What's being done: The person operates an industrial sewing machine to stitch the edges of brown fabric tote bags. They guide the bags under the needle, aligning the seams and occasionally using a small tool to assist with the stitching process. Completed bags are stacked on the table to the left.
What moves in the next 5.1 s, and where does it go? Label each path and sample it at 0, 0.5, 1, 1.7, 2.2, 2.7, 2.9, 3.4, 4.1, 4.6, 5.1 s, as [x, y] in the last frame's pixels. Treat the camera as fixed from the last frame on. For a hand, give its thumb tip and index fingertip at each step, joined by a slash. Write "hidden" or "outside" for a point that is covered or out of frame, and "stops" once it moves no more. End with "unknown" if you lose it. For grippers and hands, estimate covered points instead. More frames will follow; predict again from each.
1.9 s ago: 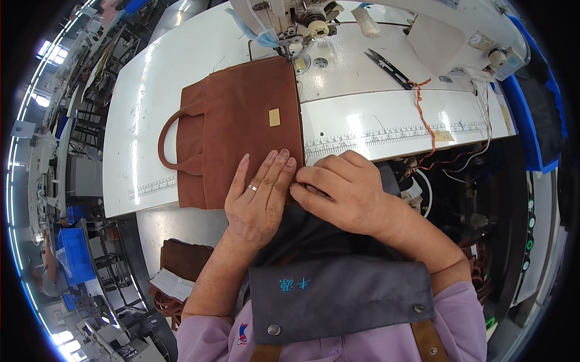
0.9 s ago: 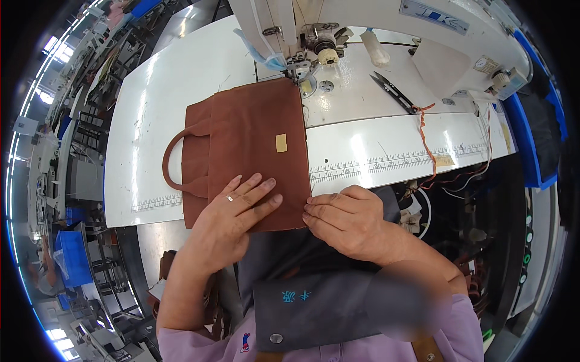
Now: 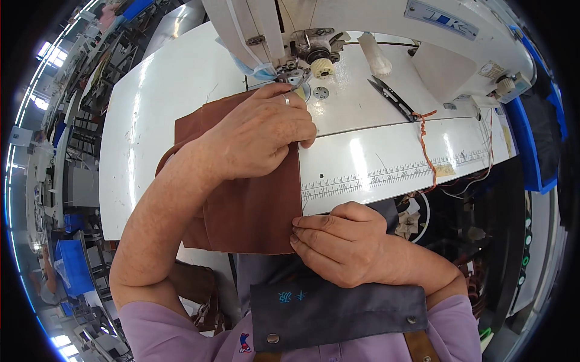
brown fabric tote bag: [240, 179] [242, 177] [242, 170] [239, 163] [236, 149] [231, 122] [228, 111] [227, 98] [229, 89] [224, 82] [214, 106]
left hand: [274, 139]/[297, 141] [276, 136]/[291, 138] [287, 141]/[297, 129] [298, 188]/[301, 156] [299, 164]/[301, 134] [290, 122]/[290, 104] [283, 108]/[284, 100] [273, 119]/[282, 97] [266, 130]/[290, 118] [264, 109]/[285, 98] [270, 121]/[283, 95]
right hand: [307, 251]/[303, 241] [307, 251]/[302, 241] [309, 244]/[305, 237] [313, 244]/[308, 237] [319, 219]/[314, 211] [312, 174]/[320, 170] [308, 155]/[316, 153] [301, 132]/[306, 129] [312, 124]/[303, 115] [308, 116]/[301, 101] [309, 113]/[302, 102]

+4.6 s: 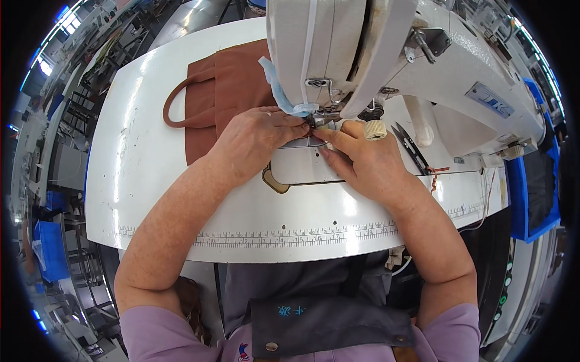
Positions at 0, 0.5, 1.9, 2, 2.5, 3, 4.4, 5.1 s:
brown fabric tote bag: [243, 98] [227, 123] [235, 191] [236, 193] [241, 189] [245, 189] [236, 135] [239, 134]
left hand: [280, 135]/[303, 128] [284, 149]/[302, 123] [303, 165]/[300, 128] [304, 166]/[300, 130] [310, 163]/[299, 126] [304, 199]/[308, 165] [291, 149]/[304, 137] [297, 171]/[305, 144]
right hand: [326, 152]/[321, 135] [327, 149]/[322, 137] [325, 148]/[320, 134] [326, 149]/[321, 135] [325, 147]/[322, 134] [332, 160]/[322, 152] [331, 166]/[324, 159] [333, 161]/[321, 145]

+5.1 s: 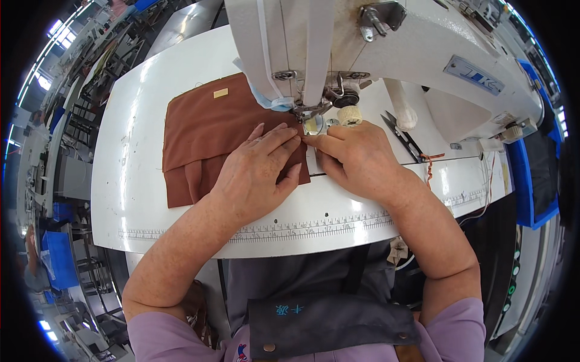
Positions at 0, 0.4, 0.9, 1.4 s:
brown fabric tote bag: [231, 134] [228, 118] [224, 114] [184, 196]
left hand: [289, 167]/[296, 139] [285, 138]/[291, 119] [287, 131]/[291, 103] [241, 245]/[242, 216]
right hand: [324, 154]/[311, 140] [321, 147]/[314, 135] [324, 142]/[317, 131] [332, 135]/[320, 123]

